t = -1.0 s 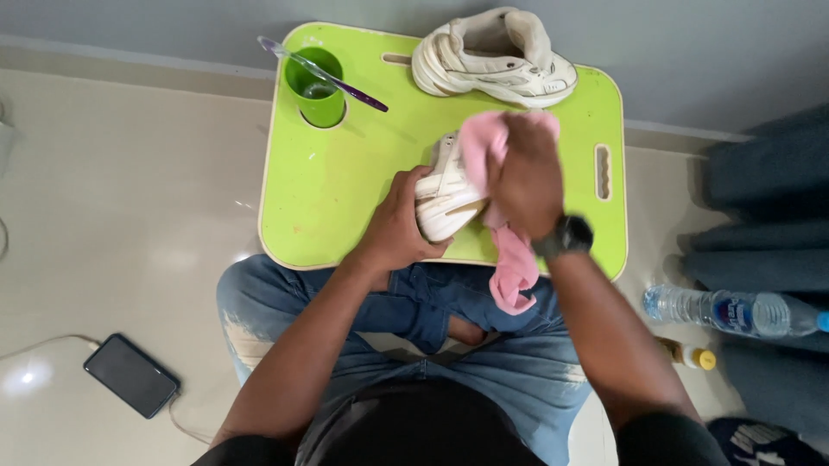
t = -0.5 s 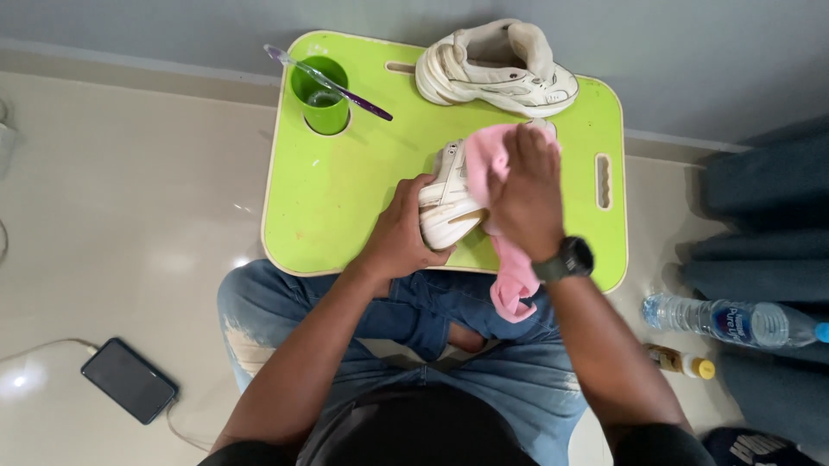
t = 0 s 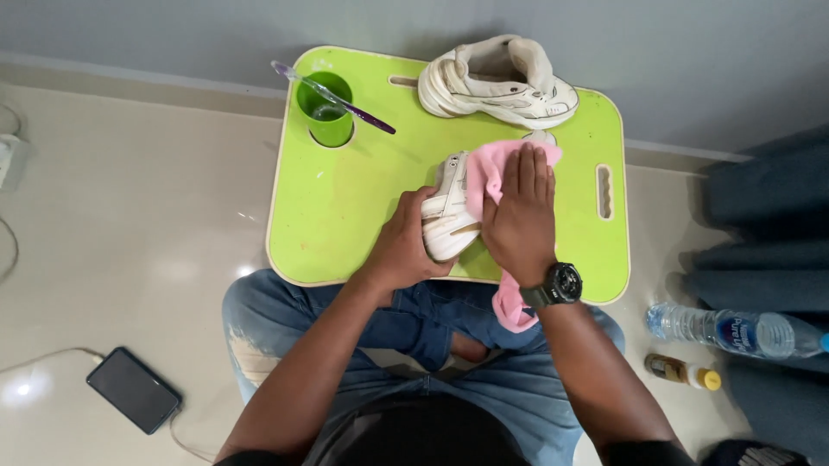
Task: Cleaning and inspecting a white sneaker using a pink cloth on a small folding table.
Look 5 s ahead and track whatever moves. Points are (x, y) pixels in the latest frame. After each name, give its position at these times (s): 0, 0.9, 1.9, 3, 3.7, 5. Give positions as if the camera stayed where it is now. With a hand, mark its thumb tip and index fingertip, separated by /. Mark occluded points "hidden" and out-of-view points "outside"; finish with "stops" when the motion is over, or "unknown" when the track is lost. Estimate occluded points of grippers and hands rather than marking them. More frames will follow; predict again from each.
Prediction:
white sneaker: (459, 205) (466, 199) (465, 201) (469, 197) (482, 189) (477, 196)
pink cloth: (497, 194) (513, 242) (515, 243) (525, 244) (575, 204) (560, 209)
right hand: (496, 190)/(515, 149) (500, 153)/(520, 144) (505, 145)/(503, 148) (524, 137)/(513, 159) (641, 106)/(638, 98) (520, 172)/(507, 149)

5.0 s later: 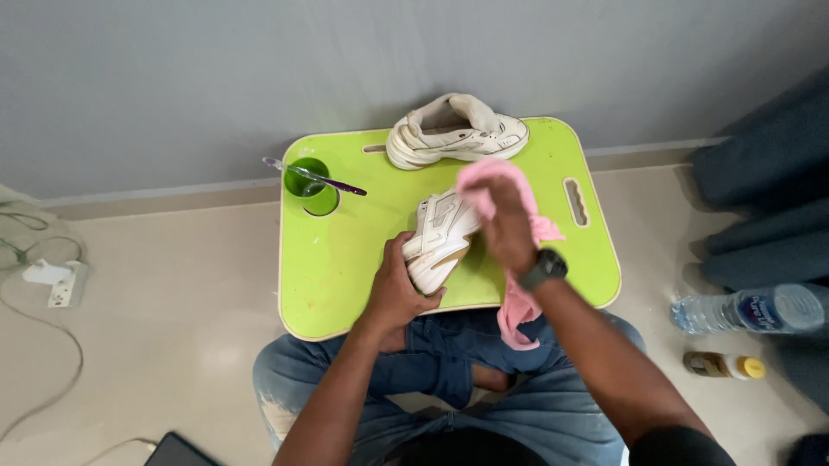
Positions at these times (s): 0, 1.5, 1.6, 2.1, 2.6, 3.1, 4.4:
white sneaker: (451, 230) (462, 217) (465, 223) (461, 232) (464, 233) (461, 232) (447, 220)
pink cloth: (516, 227) (518, 283) (518, 283) (518, 283) (518, 283) (518, 283) (514, 272)
left hand: (443, 293)/(411, 230) (382, 249)/(372, 222) (396, 252)/(379, 219) (403, 271)/(374, 217) (402, 269)/(383, 220) (389, 259)/(378, 228) (464, 264)/(399, 222)
right hand: (478, 203)/(463, 186) (532, 223)/(537, 189) (533, 235)/(543, 183) (529, 243)/(542, 194) (537, 226)/(538, 197) (546, 220)/(534, 207) (529, 214)/(518, 205)

